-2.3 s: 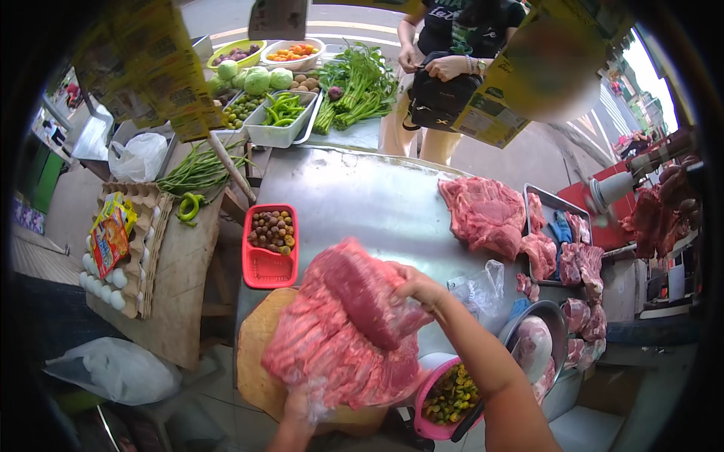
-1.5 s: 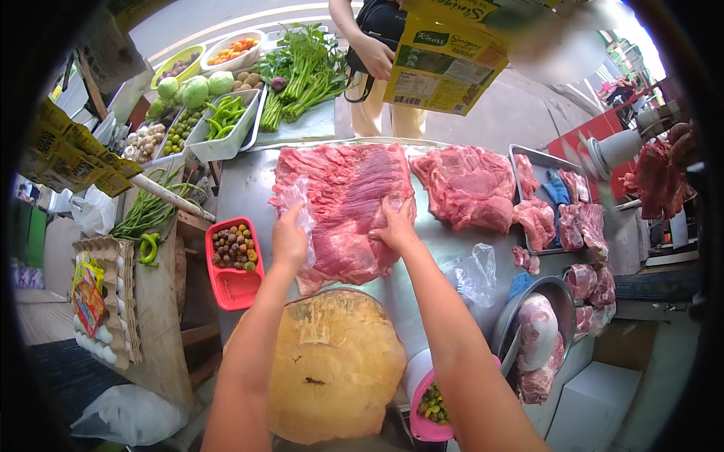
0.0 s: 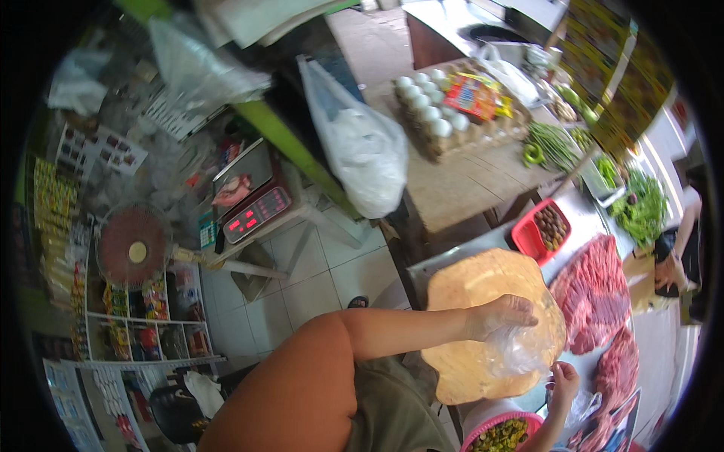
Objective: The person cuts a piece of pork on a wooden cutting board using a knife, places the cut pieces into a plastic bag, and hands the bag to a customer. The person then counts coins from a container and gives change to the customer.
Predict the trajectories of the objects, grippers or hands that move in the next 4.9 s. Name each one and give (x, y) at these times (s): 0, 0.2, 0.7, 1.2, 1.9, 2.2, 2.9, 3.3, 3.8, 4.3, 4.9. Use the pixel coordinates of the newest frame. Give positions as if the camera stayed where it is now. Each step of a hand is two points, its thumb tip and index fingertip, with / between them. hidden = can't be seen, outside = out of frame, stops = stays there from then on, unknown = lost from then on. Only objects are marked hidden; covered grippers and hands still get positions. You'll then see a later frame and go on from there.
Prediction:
small portion of pork belly: (232, 191) (232, 191) (232, 192) (238, 194) (285, 216) (481, 285) (496, 320) stops
clear plastic bag: (515, 345) (371, 302) (207, 224) (207, 213) (227, 229) (421, 328) (483, 336) (435, 308) (449, 296) stops
black-handled kitchen knife: outside outside outside outside outside outside outside outside (495, 374) (467, 321) (465, 310)
left hand: (528, 324)/(526, 323) (404, 289)/(416, 284) (221, 201)/(217, 201) (234, 188)/(241, 191) (278, 215)/(292, 199) (461, 290)/(473, 281) (446, 295)/(448, 298) (415, 282)/(412, 275) (453, 321)/(476, 314) (465, 306)/(490, 292) (464, 305)/(483, 297)
right hand: (556, 365)/(554, 365) (506, 327)/(506, 325) (250, 197)/(246, 177) (243, 203)/(236, 180) (301, 248)/(288, 215) (475, 321)/(480, 291) outside outside (454, 389)/(474, 387) (430, 352)/(463, 341) (420, 345)/(457, 333)

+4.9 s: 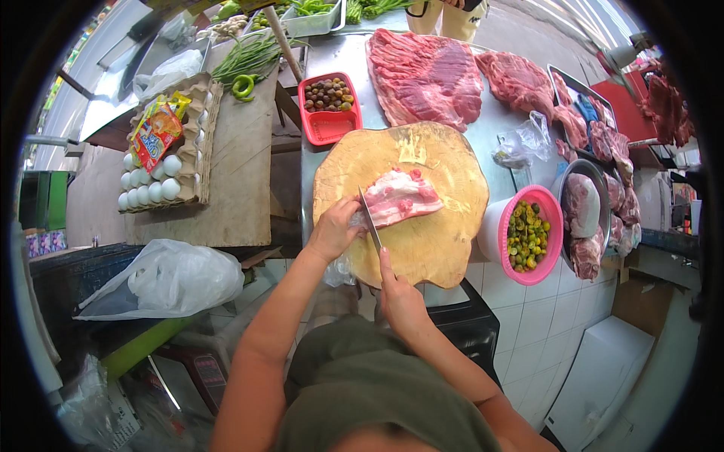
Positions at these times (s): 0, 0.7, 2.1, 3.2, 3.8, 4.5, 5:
black-handled kitchen knife: (371, 223) (373, 220) (379, 206) (389, 207) (384, 195) (405, 203) (385, 178)
left hand: (361, 229)/(361, 207) (362, 220)/(360, 208) (376, 223)/(374, 210) (380, 220)/(379, 206) (380, 223)/(380, 208) (386, 219)/(380, 204) (391, 212)/(387, 202)
right hand: (385, 291)/(388, 251) (380, 283)/(383, 249) (387, 266)/(389, 233) (408, 267)/(405, 231) (398, 256)/(397, 220) (417, 266)/(421, 231) (402, 238)/(397, 200)

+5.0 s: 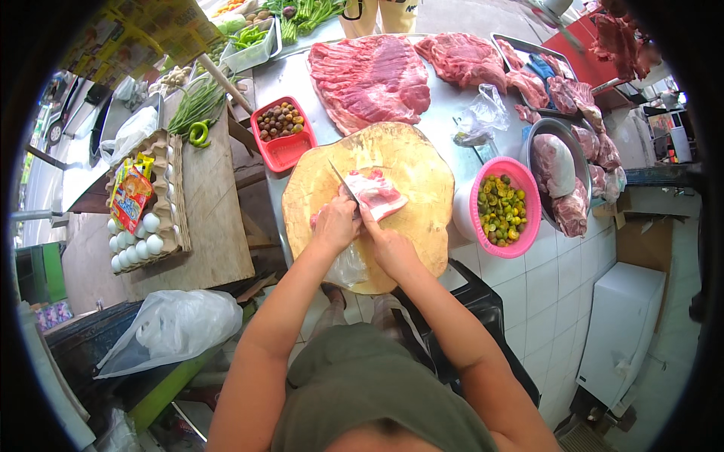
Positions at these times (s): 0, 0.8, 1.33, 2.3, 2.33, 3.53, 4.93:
black-handled kitchen knife: (347, 189) (358, 199) (378, 234) (362, 191) (359, 186) (382, 195) (396, 194)
left hand: (361, 219)/(356, 210) (359, 219)/(352, 208) (342, 207)/(344, 199) (365, 206)/(363, 199) (365, 206)/(363, 198) (378, 210)/(374, 193) (384, 206)/(376, 190)
right hand: (378, 241)/(364, 206) (382, 252)/(372, 221) (404, 282)/(397, 251) (393, 242)/(378, 209) (389, 237)/(376, 204) (415, 250)/(402, 217) (426, 248)/(417, 215)

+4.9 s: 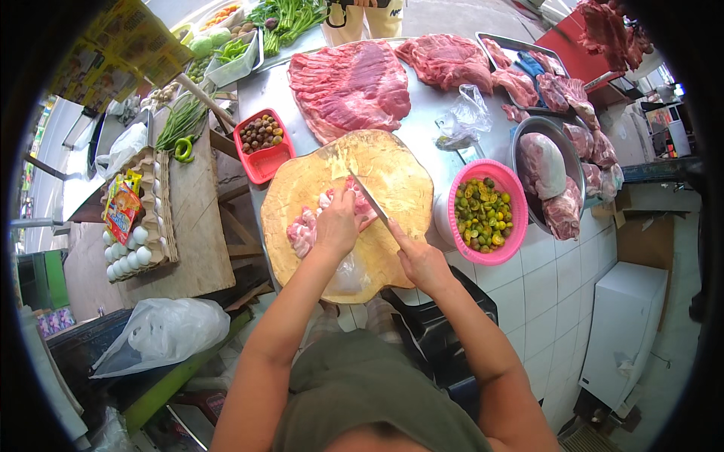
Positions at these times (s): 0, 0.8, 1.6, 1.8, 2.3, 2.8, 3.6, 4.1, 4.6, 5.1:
small portion of pork belly: (351, 210) (349, 214) (343, 216) (336, 215) (335, 216) (334, 219) (334, 219) (334, 219) (327, 225) (345, 205)
clear plastic bag: (348, 275) (348, 275) (348, 275) (348, 275) (348, 275) (337, 270) (321, 300) (293, 299) (259, 211) (326, 178)
black-handled kitchen knife: (371, 202) (359, 192) (362, 197) (348, 175) (372, 214) (391, 164) (392, 187) stops
left hand: (361, 215)/(351, 200) (356, 208)/(352, 194) (355, 207)/(356, 195) (359, 210)/(358, 198) (363, 215)/(359, 199) (302, 239)/(310, 235) (316, 297)/(315, 292) (277, 301)/(280, 293) (290, 259)/(267, 240) (334, 211)/(331, 197)
right hand: (404, 257)/(393, 223) (385, 243)/(378, 209) (388, 247)/(381, 214) (376, 228)/(368, 195) (396, 266)/(390, 234) (394, 210)/(398, 180) (331, 294)/(326, 264) (320, 296)/(322, 289) (341, 202)/(357, 186) (343, 205)/(340, 210)

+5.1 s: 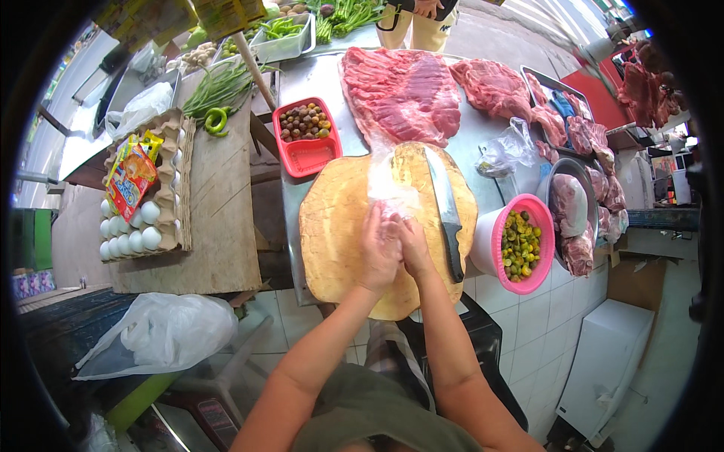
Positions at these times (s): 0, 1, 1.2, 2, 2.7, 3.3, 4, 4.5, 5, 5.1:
small portion of pork belly: (394, 217) (402, 253) (390, 249) (388, 204) (454, 225) (554, 263) (408, 223) (408, 238) stops
clear plastic bag: (388, 186) (387, 182) (393, 180) (388, 208) (448, 226) (542, 258) (408, 223) (406, 236) stops
small red onion: (326, 10) (326, 10) (326, 10) (326, 10) (326, 10) (326, 10) (326, 10) (326, 10) (411, 75) (426, 87)
left hand: (390, 222)/(379, 206) (360, 209)/(367, 180) (371, 204)/(380, 199) (366, 205)/(366, 183) (399, 302)/(408, 274) (539, 215)/(529, 202) (410, 223)/(413, 219) (408, 261)/(416, 251) (409, 266)/(414, 233) (409, 264)/(412, 231)
right hand: (393, 217)/(384, 221) (433, 234)/(407, 227) (420, 226)/(395, 219) (414, 230)/(420, 231) (360, 281)/(360, 275) (522, 259)/(504, 229) (423, 235)/(427, 205) (425, 123)/(427, 111) (412, 62)/(414, 57) (424, 88)/(425, 76)

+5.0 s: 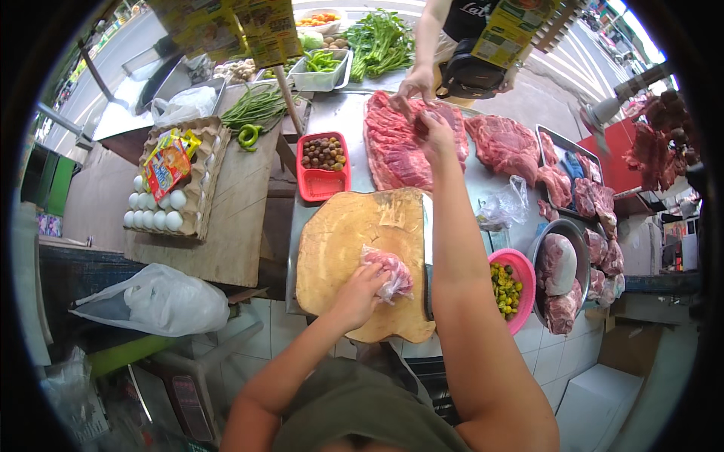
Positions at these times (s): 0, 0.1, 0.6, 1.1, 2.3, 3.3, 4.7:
small portion of pork belly: (389, 275) (389, 274) (371, 271) (371, 271) (371, 271) (371, 271) (386, 293)
clear plastic bag: (387, 273) (388, 273) (371, 270) (371, 270) (371, 270) (371, 270) (386, 289)
small red onion: (421, 124) (427, 138) hidden hidden (409, 256) stops
white plastic carrier bag: hidden hidden hidden hidden (208, 320) (365, 298) (331, 225)
left hand: (381, 296)/(390, 268) (382, 295)/(389, 266) (284, 304)/(282, 280) unknown
right hand: (419, 113)/(423, 109) (424, 140)/(428, 129) (402, 258)/(399, 232) (412, 246)/(408, 225) (243, 321)/(239, 315) (418, 288)/(413, 282) (390, 278)/(386, 262)

